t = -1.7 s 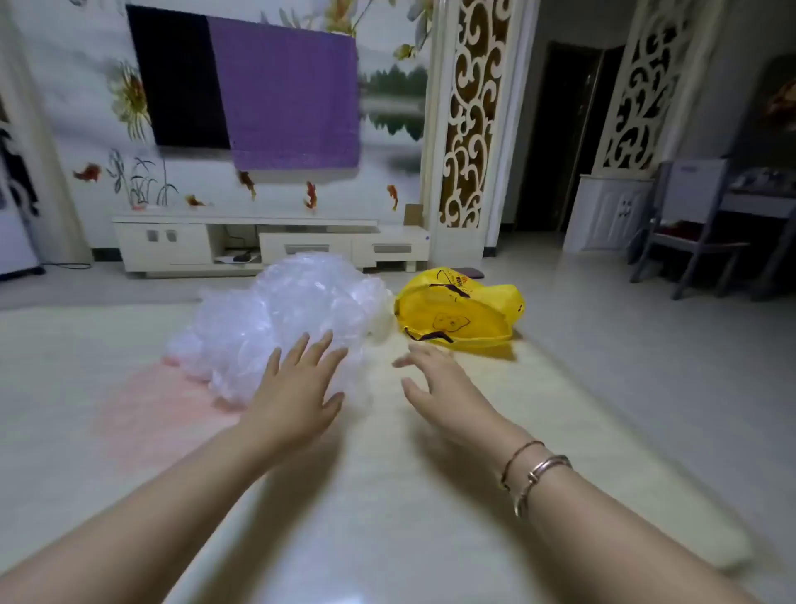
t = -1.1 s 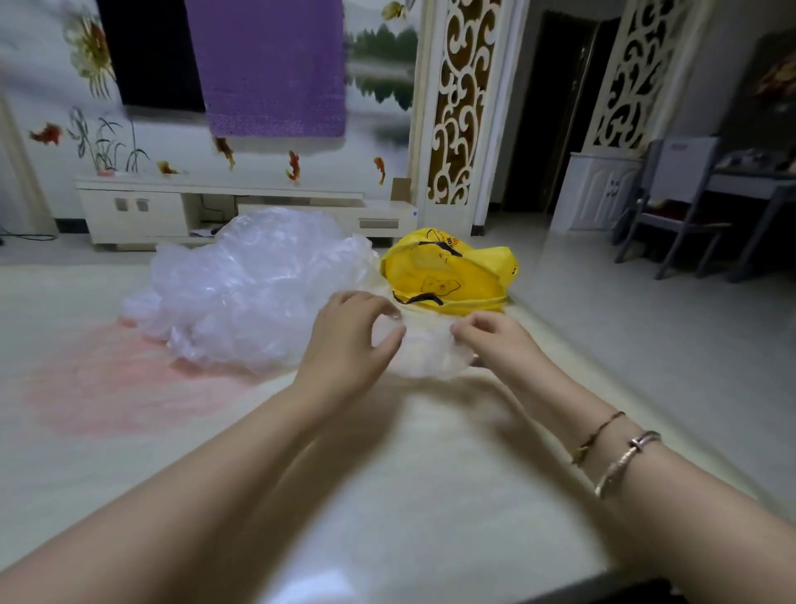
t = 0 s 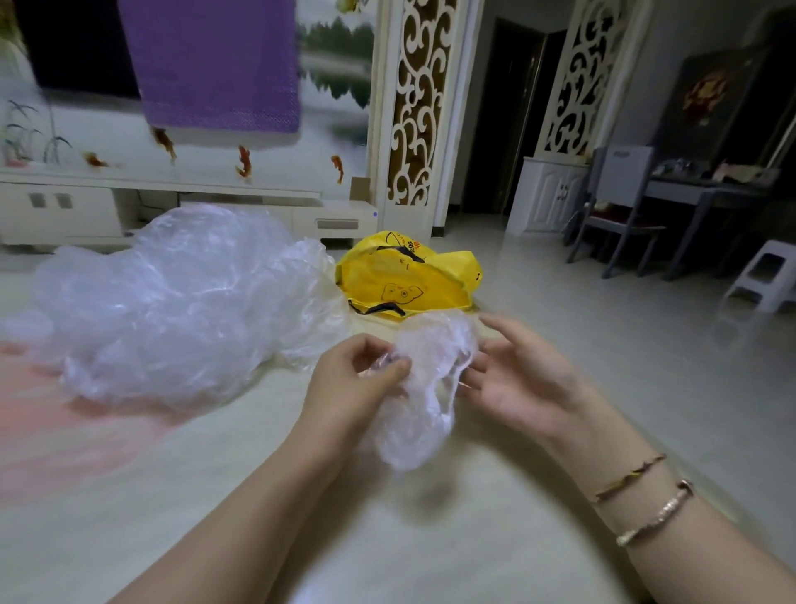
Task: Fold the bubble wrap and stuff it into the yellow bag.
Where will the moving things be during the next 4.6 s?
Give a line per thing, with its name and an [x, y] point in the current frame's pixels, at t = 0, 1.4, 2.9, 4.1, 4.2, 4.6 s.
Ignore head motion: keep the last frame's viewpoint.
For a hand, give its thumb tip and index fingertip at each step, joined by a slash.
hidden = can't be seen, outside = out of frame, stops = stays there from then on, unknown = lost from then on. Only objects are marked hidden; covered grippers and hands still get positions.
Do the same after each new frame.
clear plastic wrap piece: [423, 389] [423, 421] [409, 463] [431, 411] [429, 407] [430, 427]
left hand: [406, 361]/[402, 362] [386, 321]/[392, 358] [368, 369]/[416, 357] [394, 431]/[401, 392] [383, 409]/[391, 399] [379, 387]/[369, 422]
right hand: [466, 322]/[436, 334] [409, 348]/[408, 359] [425, 384]/[410, 354] [474, 411]/[472, 407] [471, 409]/[477, 413] [477, 406]/[493, 418]

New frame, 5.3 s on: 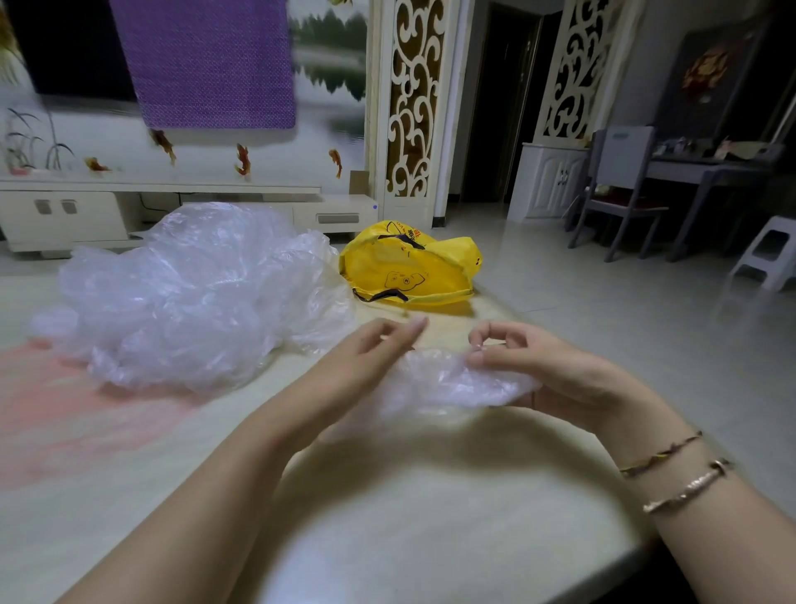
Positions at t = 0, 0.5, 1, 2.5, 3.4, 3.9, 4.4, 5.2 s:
clear plastic wrap piece: [429, 385] [401, 374] [407, 385] [413, 363] [413, 393] [427, 335] [439, 322] [435, 310]
clear plastic wrap piece: hidden hidden hidden hidden [320, 312] [320, 312] [320, 312] [349, 351]
left hand: [434, 315]/[429, 337] [390, 349]/[393, 360] [367, 358]/[351, 315] [427, 376]/[400, 337] [396, 372]/[397, 378] [338, 313]/[345, 314] [307, 316]/[296, 301] [327, 303]/[310, 281]
right hand: [461, 366]/[475, 352] [446, 387]/[442, 322] [442, 412]/[421, 403] [431, 388]/[417, 377] [421, 372]/[425, 375] [448, 346]/[450, 337] [451, 302]/[447, 304] [381, 364]/[382, 364]

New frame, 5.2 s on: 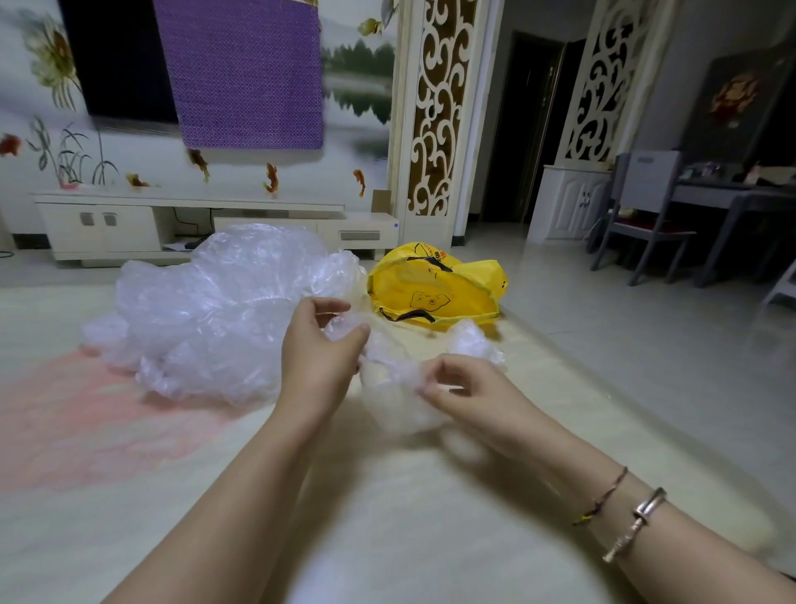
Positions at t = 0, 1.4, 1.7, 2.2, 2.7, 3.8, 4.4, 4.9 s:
clear plastic wrap piece: [389, 374] [436, 386] [488, 378] [467, 405] [452, 390] [460, 421] [452, 402] [447, 412]
left hand: [362, 323]/[346, 302] [436, 362]/[432, 360] [403, 377]/[400, 365] [438, 355]/[439, 365] [384, 314]/[375, 353] [456, 463]/[431, 363] [427, 429]/[420, 394] [379, 396]/[377, 385]
right hand: [413, 386]/[413, 386] [436, 364]/[438, 367] [501, 350]/[492, 339] [464, 327]/[462, 355] [482, 343]/[477, 361] [481, 454]/[457, 373] [492, 387]/[505, 406] [487, 383]/[499, 384]

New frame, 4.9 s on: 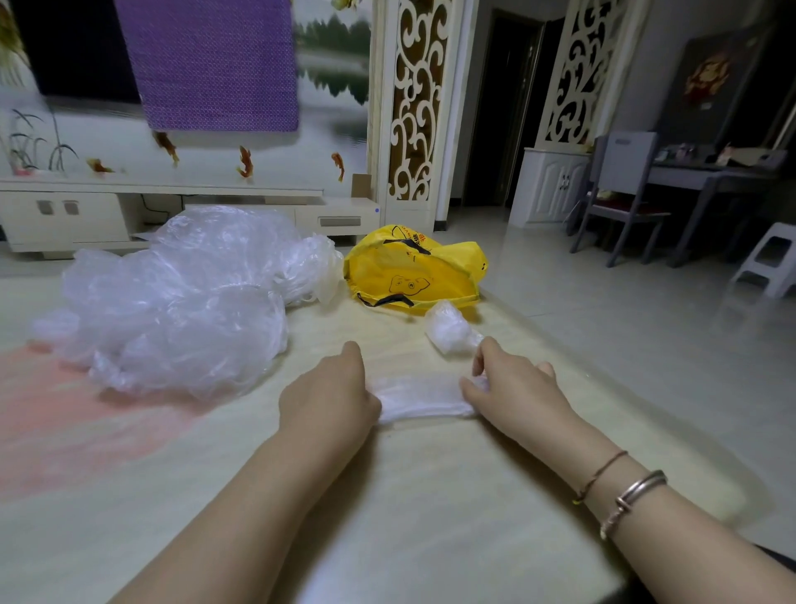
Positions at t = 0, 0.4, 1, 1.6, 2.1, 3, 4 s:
clear plastic wrap piece: [423, 397] [435, 387] [419, 354] [401, 394] [402, 386] [400, 385] [406, 393]
left hand: [355, 384]/[353, 372] [388, 353]/[389, 333] [410, 342]/[410, 307] [351, 361]/[338, 313] [404, 348]/[385, 372] [397, 369]/[377, 351] [388, 369]/[386, 381]
right hand: [466, 367]/[479, 367] [470, 366]/[488, 369] [482, 307]/[485, 297] [438, 419]/[414, 413] [407, 374]/[425, 366] [421, 406]/[404, 395] [418, 384]/[403, 362]

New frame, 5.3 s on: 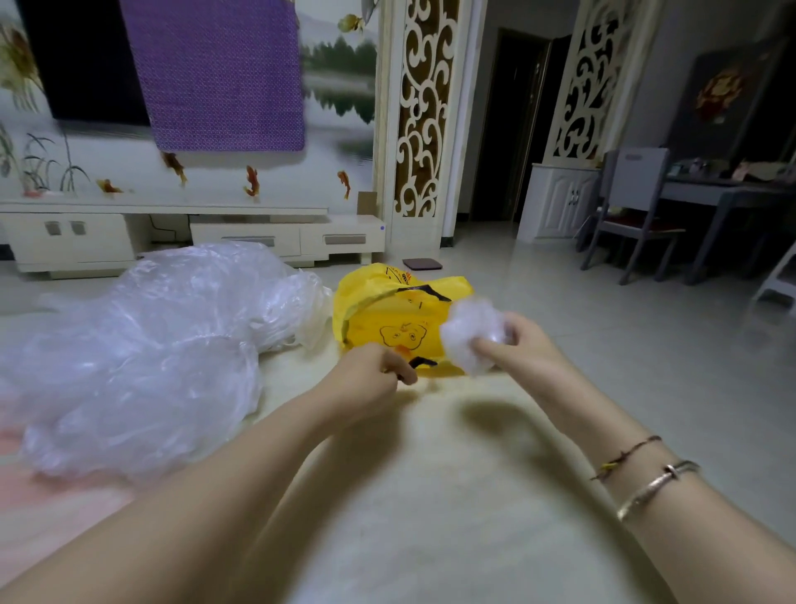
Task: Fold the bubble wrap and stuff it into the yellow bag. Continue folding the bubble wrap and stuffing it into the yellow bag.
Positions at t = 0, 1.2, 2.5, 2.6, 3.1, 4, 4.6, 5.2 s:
clear plastic wrap piece: hidden hidden [310, 415] [342, 431] [336, 389] [365, 501] [343, 448] [360, 523]
yellow bag: [400, 320] [437, 344] [395, 396] stops
left hand: [379, 376]/[414, 379] [347, 316]/[356, 313] [276, 391]/[278, 372] [327, 389]/[323, 381] [300, 403]/[297, 400] [281, 375]/[342, 428] [276, 388]/[263, 405] [343, 500]/[349, 427]
right hand: [469, 343]/[471, 337] [383, 317]/[380, 327] [334, 383]/[338, 410] [357, 387]/[363, 421] [352, 414]/[341, 413] [369, 386]/[383, 413] [403, 409]/[401, 419] [367, 485]/[361, 444]

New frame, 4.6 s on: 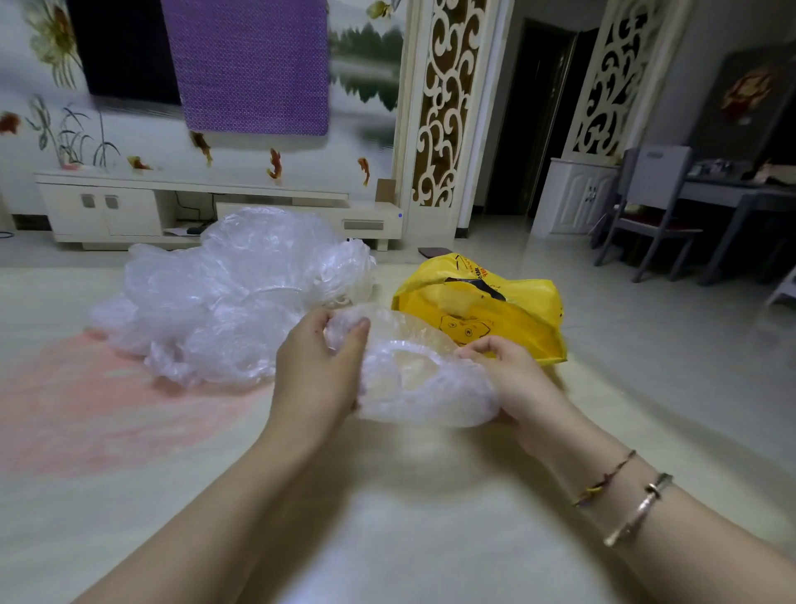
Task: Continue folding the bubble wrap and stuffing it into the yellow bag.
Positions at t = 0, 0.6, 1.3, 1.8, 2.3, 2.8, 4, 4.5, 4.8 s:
clear plastic wrap piece: [410, 371] [424, 431] [418, 437] [416, 404] [405, 411] [417, 401] [412, 403] [407, 393] [404, 395]
left hand: [363, 316]/[351, 329] [412, 410]/[410, 360] [416, 417]/[402, 379] [381, 442]/[383, 402] [345, 370]/[335, 371] [390, 328]/[388, 345] [395, 386]/[407, 403] [400, 401]/[389, 376] [398, 400]/[383, 371]
right hand: [456, 347]/[455, 355] [433, 399]/[422, 372] [451, 489]/[427, 401] [462, 388]/[474, 417] [449, 382]/[472, 394] [441, 377]/[456, 377] [434, 435]/[417, 434] [423, 395]/[433, 386] [433, 441]/[406, 401]

